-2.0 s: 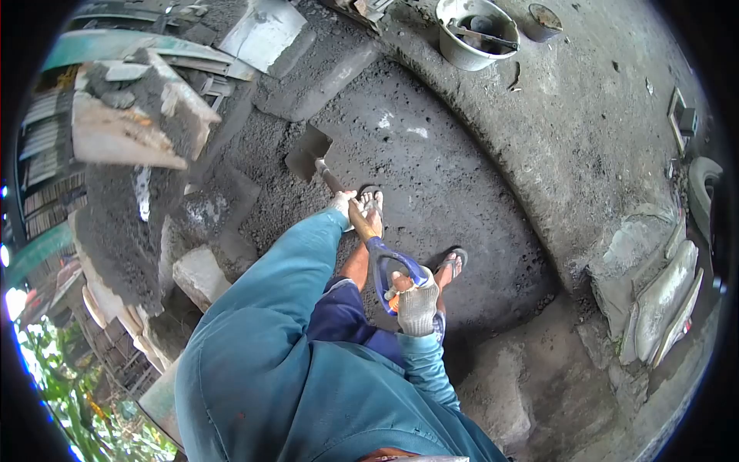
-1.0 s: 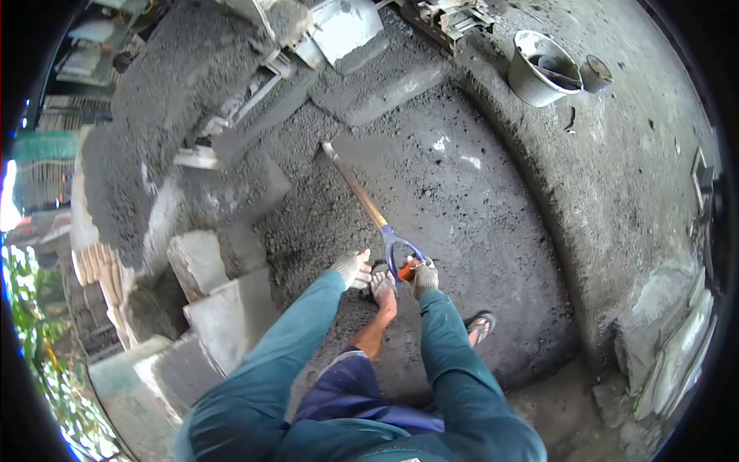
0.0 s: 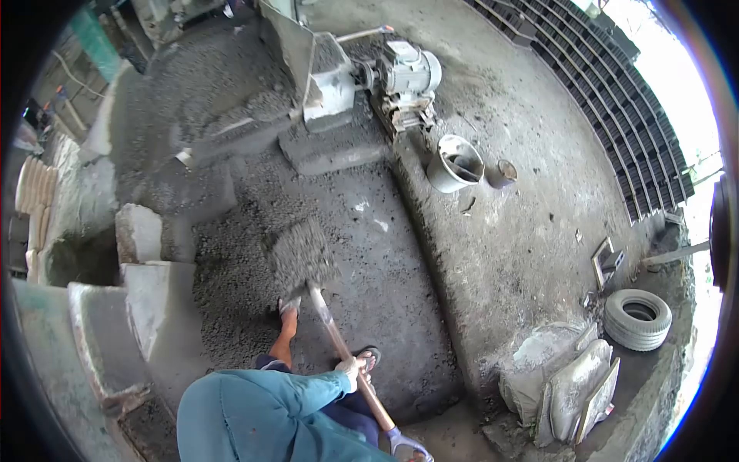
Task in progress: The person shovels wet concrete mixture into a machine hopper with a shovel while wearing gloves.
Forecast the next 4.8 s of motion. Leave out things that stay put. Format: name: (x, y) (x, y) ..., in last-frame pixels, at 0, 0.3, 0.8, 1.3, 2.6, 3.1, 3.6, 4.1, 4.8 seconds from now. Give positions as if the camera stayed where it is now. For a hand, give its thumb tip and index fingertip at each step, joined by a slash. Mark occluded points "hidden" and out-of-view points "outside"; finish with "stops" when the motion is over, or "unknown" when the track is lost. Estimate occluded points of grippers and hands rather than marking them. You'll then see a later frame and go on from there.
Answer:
shovel with wooden shaft and blue D-handle: (338, 342) (318, 300) (347, 360) (277, 300) (271, 287) (249, 225) (277, 262) (326, 358) (315, 361)
left hand: (366, 361)/(368, 358) (350, 320)/(349, 326) (360, 362)/(358, 362) (289, 298)/(288, 300) (282, 307)/(282, 316) (251, 242)/(251, 258) (278, 272)/(282, 283) (343, 363)/(340, 364) (343, 361)/(344, 365)
right hand: (414, 432)/(414, 432) (424, 410)/(423, 408) (402, 442)/(408, 440) (346, 379)/(349, 376) (288, 357)/(292, 356) (249, 270)/(254, 272) (301, 335)/(304, 333) (386, 439)/(388, 438) (448, 431)/(451, 429)

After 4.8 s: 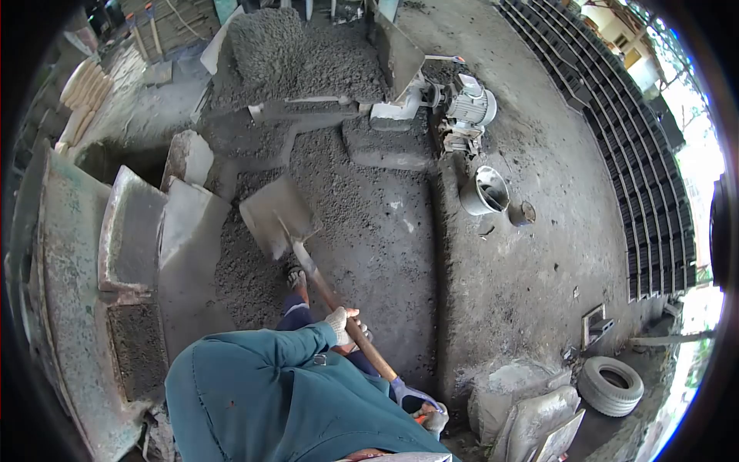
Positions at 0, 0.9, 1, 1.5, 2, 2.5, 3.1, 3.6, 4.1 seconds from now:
shovel with wooden shaft and blue D-handle: (333, 303) (295, 138) (306, 147) (270, 145) (323, 170) (324, 232) (313, 234) (301, 188) (314, 193)
left hand: (357, 309)/(356, 313) (301, 138)/(306, 148) (323, 154)/(325, 162) (274, 151)/(273, 156) (355, 186)/(350, 189) (333, 237)/(336, 243) (311, 236)/(314, 251) (296, 197)/(296, 210) (249, 244)/(249, 248)
right hand: (425, 403)/(427, 403) (335, 161)/(344, 157) (358, 177)/(370, 171) (292, 138)/(295, 136) (394, 200)/(402, 196) (401, 311)/(416, 296) (318, 298)/(324, 298) (294, 219)/(296, 220) (316, 244)/(314, 246)

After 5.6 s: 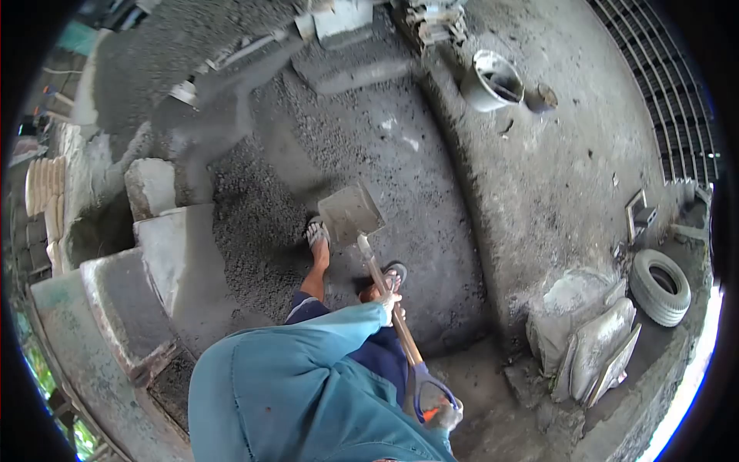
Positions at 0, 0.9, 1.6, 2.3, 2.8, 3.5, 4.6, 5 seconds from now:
shovel with wooden shaft and blue D-handle: (385, 291) (304, 140) (372, 280) (408, 246) (344, 269) (93, 39) (174, 46) (152, 29)
left hand: (400, 293)/(397, 297) (251, 239)/(251, 244) (398, 286)/(399, 285) (415, 235)/(417, 240) (351, 255)/(350, 262) outside/(184, 2) (187, 31)/(182, 41) (174, 3)/(169, 14)
right hand: (444, 400)/(449, 395) (344, 207)/(345, 207) (468, 370)/(467, 368) (527, 290)/(528, 284) (451, 295)/(454, 291) (488, 383)/(526, 356) (419, 273)/(431, 237) (500, 302)/(501, 264)

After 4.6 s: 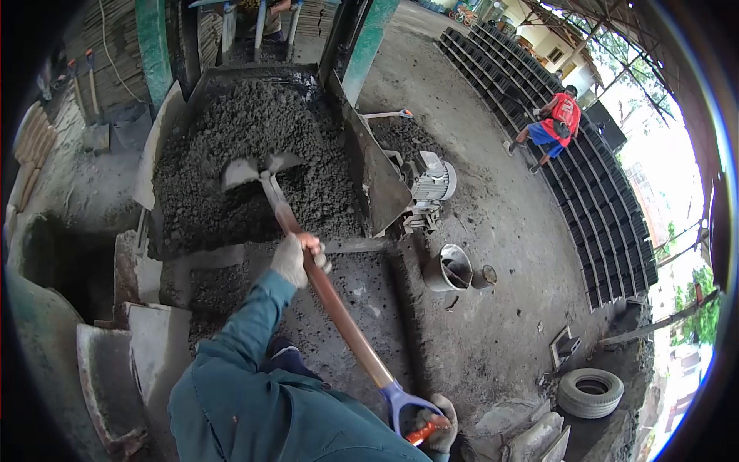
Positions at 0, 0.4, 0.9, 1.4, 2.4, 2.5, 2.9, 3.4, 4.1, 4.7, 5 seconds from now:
shovel with wooden shaft and blue D-handle: (300, 245) (319, 249) (386, 357) (334, 239) (348, 459) (262, 432) (170, 246) (318, 277) (246, 435) (214, 455) (262, 435)
left hand: (314, 239)/(309, 245) (335, 231)/(329, 240) (420, 370)/(412, 374) (339, 209)/(336, 216) (312, 408)/(399, 417) (233, 361)/(318, 386) (214, 182)/(239, 189) (316, 289)/(319, 290) (230, 391)/(236, 394) (202, 432)/(208, 428) (274, 409)/(278, 410)
right hand: (434, 413)/(437, 399) (469, 419)/(466, 407) outside (427, 402)/(423, 402) unknown

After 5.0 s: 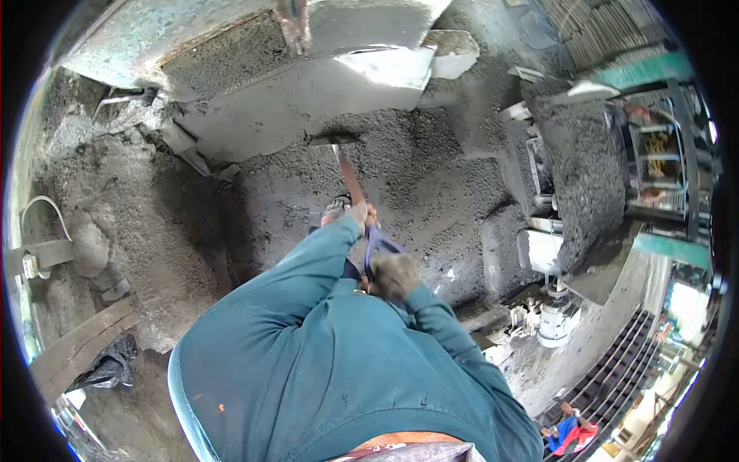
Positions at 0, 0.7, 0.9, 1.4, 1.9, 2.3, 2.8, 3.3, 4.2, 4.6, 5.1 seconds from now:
shovel with wooden shaft and blue D-handle: (356, 193) (381, 260) (386, 302) (350, 231) (400, 240) (412, 238) (341, 274) (325, 240) (393, 266) (416, 227) (385, 228)
left hand: (371, 204)/(370, 209) (397, 262)/(395, 266) (402, 306)/(399, 308) (355, 231)/(355, 234) (423, 256)/(417, 258) (436, 244)/(429, 253) (348, 269)/(348, 281) (336, 242)/(332, 249) (402, 274)/(400, 277) (425, 232)/(423, 233) (387, 234)/(385, 235)
right hand: (367, 287)/(378, 273) (406, 364)/(407, 366) (406, 411)/(405, 410) (367, 321)/(368, 320) (372, 345)/(373, 343) (404, 345)/(401, 344) (362, 359)/(364, 359) (353, 339)/(352, 339) (402, 367)/(402, 370) (435, 308)/(434, 311) (398, 323)/(399, 323)

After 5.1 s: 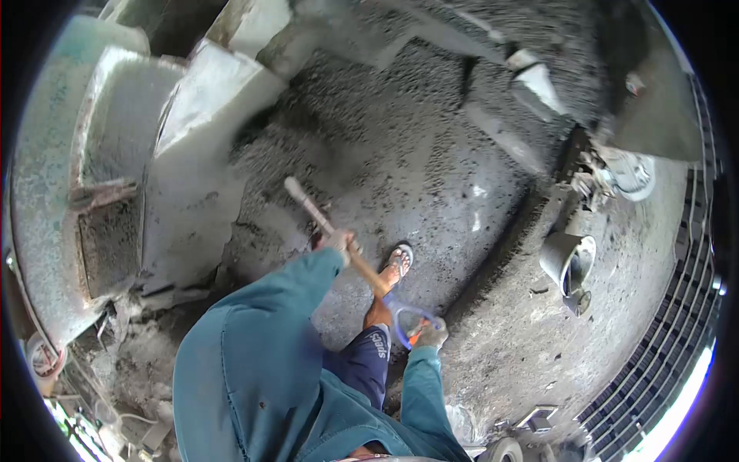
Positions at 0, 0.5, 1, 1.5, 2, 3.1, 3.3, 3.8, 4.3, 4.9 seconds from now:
shovel with wooden shaft and blue D-handle: (335, 234) (362, 277) (665, 385) (263, 300) (115, 288) (184, 283) (191, 256) (177, 286) (316, 294) (339, 215)
left hand: (349, 233)/(349, 235) (405, 303)/(392, 307) (661, 346)/(640, 350) (286, 263)/(288, 274) (144, 219)/(157, 224) (201, 258)/(209, 256) (212, 227)/(225, 225) (221, 237)/(241, 235) (314, 278)/(329, 290) (344, 202)/(345, 208)
right hand: (425, 322)/(427, 319) (449, 396)/(447, 395) outside (467, 424)/(467, 429) (115, 394)/(110, 397) (157, 263)/(156, 244) (161, 230)/(158, 208) (122, 404)/(137, 361) (452, 362)/(454, 360) (429, 261)/(435, 259)

